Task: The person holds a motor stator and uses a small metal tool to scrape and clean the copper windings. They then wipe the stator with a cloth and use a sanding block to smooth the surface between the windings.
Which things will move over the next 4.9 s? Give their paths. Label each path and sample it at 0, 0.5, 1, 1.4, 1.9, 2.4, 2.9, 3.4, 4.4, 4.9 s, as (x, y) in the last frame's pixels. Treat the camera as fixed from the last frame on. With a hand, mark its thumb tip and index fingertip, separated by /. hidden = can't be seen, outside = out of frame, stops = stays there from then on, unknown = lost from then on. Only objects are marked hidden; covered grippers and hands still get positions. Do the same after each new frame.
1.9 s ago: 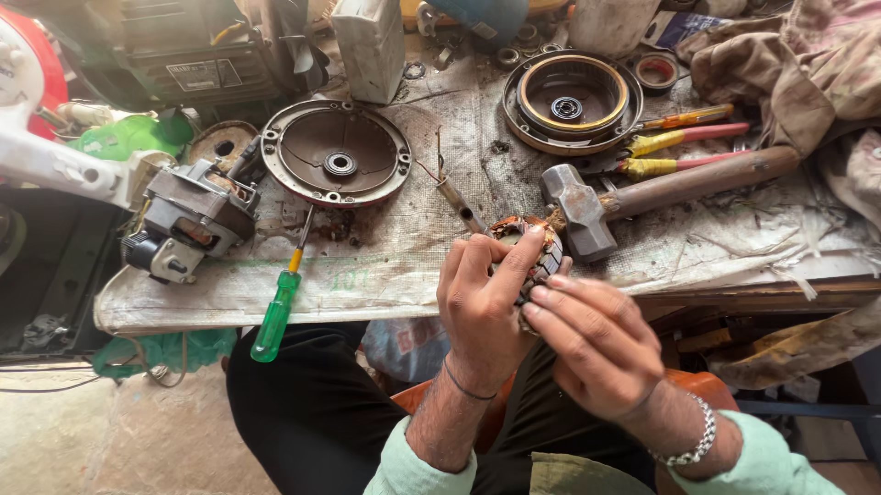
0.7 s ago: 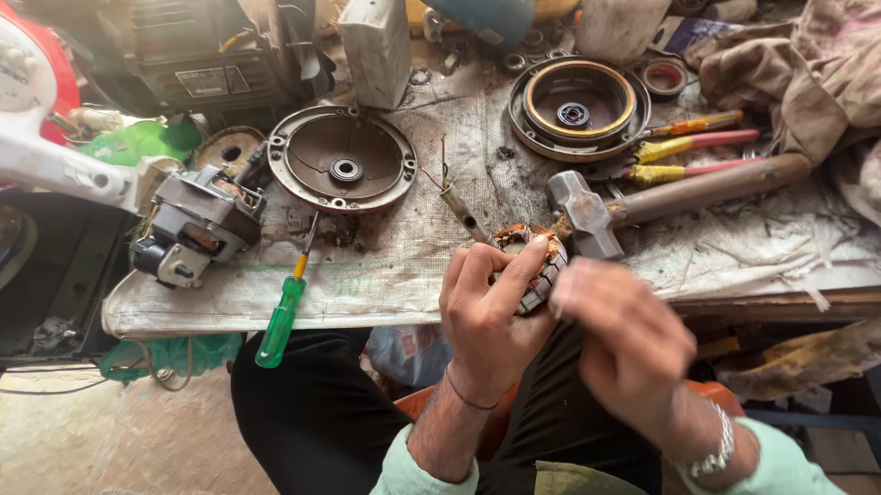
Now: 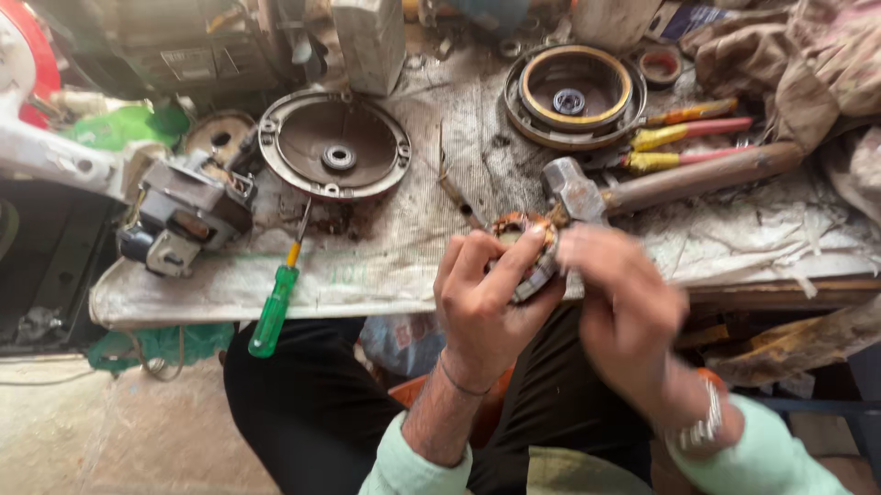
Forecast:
small folded piece of sandpaper: hidden hidden (569, 252) (577, 245) (578, 247) (568, 255) (558, 283) (552, 290) (559, 287) (550, 304)
right hand: (595, 264)/(570, 251) (599, 262)/(568, 249) (598, 248)/(579, 232) (593, 240)/(577, 224) (584, 246)/(573, 227) (575, 254)/(566, 237) (587, 266)/(562, 255) (583, 272)/(555, 262) (593, 268)/(563, 255) (575, 278)/(555, 274)

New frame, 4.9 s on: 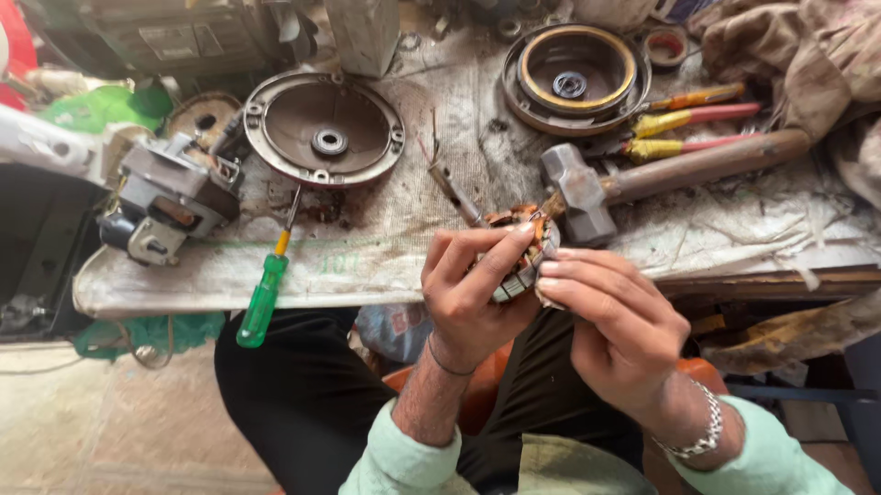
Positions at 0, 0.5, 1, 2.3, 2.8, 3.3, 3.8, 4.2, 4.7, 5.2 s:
small folded piece of sandpaper: (546, 296) (549, 287) (547, 291) (568, 237) (568, 238) (559, 260) (548, 254) (530, 299) (534, 298) (541, 280)
left hand: (534, 265)/(528, 226) (541, 264)/(529, 224) (545, 264)/(532, 225) (550, 257)/(527, 225) (554, 262)/(528, 216) (542, 262)/(527, 216) (540, 262)/(531, 215) (535, 269)/(532, 214) stops
right hand: (572, 269)/(551, 265) (585, 263)/(554, 253) (585, 268)/(554, 263) (580, 234)/(565, 217) (575, 232)/(564, 215) (564, 256)/(552, 237) (581, 252)/(555, 238) (572, 288)/(539, 271) stops

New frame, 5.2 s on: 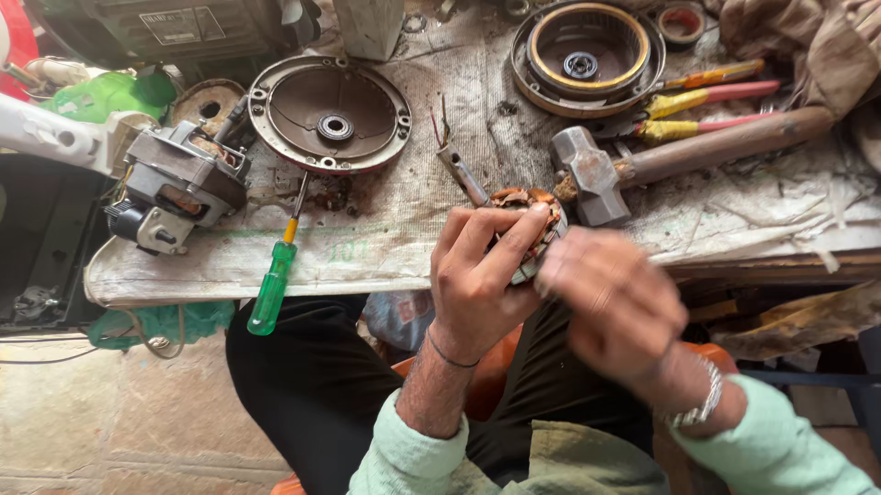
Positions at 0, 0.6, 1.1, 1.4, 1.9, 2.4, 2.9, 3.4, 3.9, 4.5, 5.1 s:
motor stator with copper windings and shaft: (524, 231) (524, 233) (507, 233) (498, 230) (497, 232) (500, 232) (513, 231) stops
small folded piece of sandpaper: (552, 267) (560, 244) (562, 239) (521, 275) hidden hidden hidden (554, 236) (570, 229) stops
left hand: (547, 256)/(544, 203) (548, 254)/(545, 206) (539, 246)/(527, 202) (516, 254)/(521, 203) (513, 253)/(512, 208) (527, 251)/(517, 212) (534, 252)/(530, 216) (542, 252)/(532, 219) (548, 246)/(525, 214) stops
right hand: (585, 273)/(553, 262) (597, 245)/(567, 228) (583, 237)/(565, 219) (558, 273)/(536, 255) (552, 270)/(530, 248) (568, 258)/(544, 240) (578, 260)/(552, 239) (587, 246)/(565, 224) (583, 228)/(574, 214) stops

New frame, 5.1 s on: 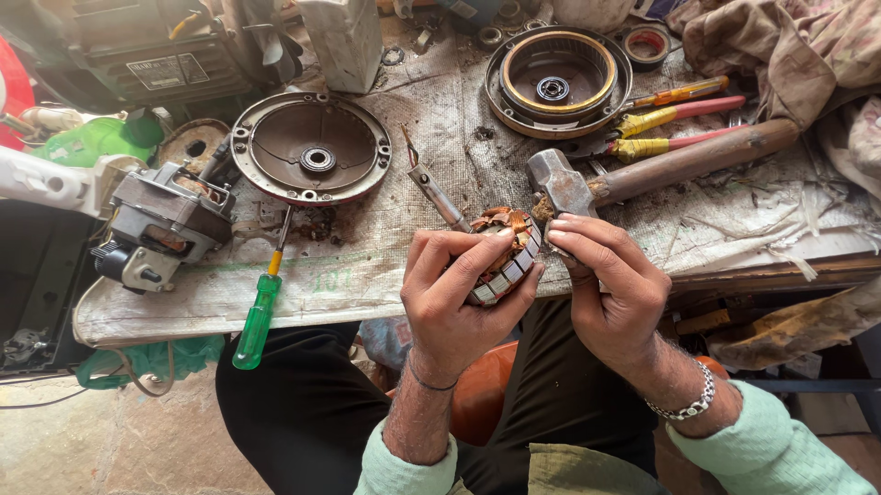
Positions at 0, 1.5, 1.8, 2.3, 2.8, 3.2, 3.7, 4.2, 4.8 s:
motor stator with copper windings and shaft: (501, 252) (503, 251) (503, 252) (502, 251) (495, 250) (484, 244) (481, 249) (477, 248) (485, 243)
left hand: (533, 266)/(510, 236) (533, 267)/(511, 237) (535, 266)/(510, 237) (536, 264)/(510, 232) (529, 262)/(501, 227) (516, 256)/(481, 204) (531, 266)/(474, 217) (524, 265)/(471, 221) (534, 261)/(480, 213)

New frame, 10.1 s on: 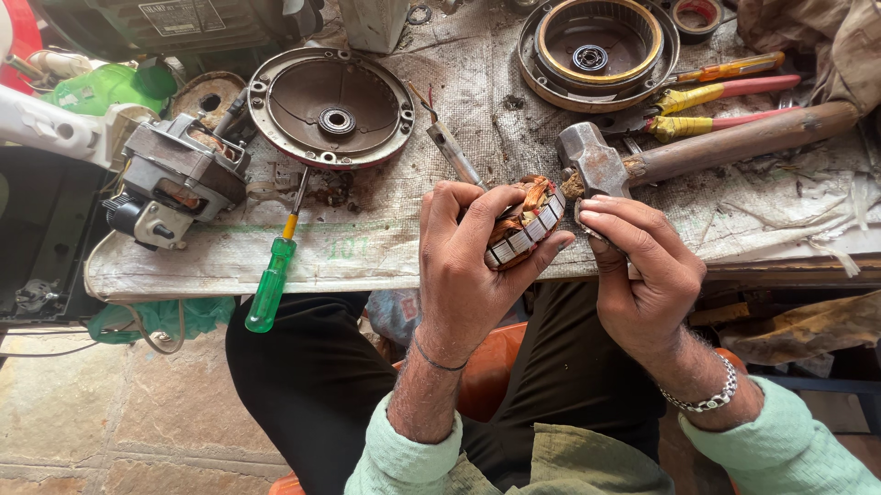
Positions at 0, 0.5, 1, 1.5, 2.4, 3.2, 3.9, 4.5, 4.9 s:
motor stator with copper windings and shaft: (520, 220) (521, 221) (522, 221) (526, 223) (531, 230) stops
small folded piece of sandpaper: (586, 224) (587, 225) (586, 226) (588, 224) (579, 235) (567, 264) (566, 267) (564, 270) (574, 254)
left hand: (571, 243)/(518, 193) (571, 242)/(519, 193) (573, 242)/(519, 196) (575, 242)/(523, 203) (565, 247)/(545, 202) (561, 254)/(549, 208) (557, 251)/(547, 209) (558, 258)/(555, 212) (560, 259)/(554, 216)
right hand: (585, 227)/(587, 213) (586, 227)/(586, 212) (585, 227)/(588, 212) (588, 227)/(589, 212) (599, 233)/(577, 210) (600, 239)/(573, 226) (616, 261)/(579, 238) (599, 252)/(571, 241) (617, 249)/(581, 229)

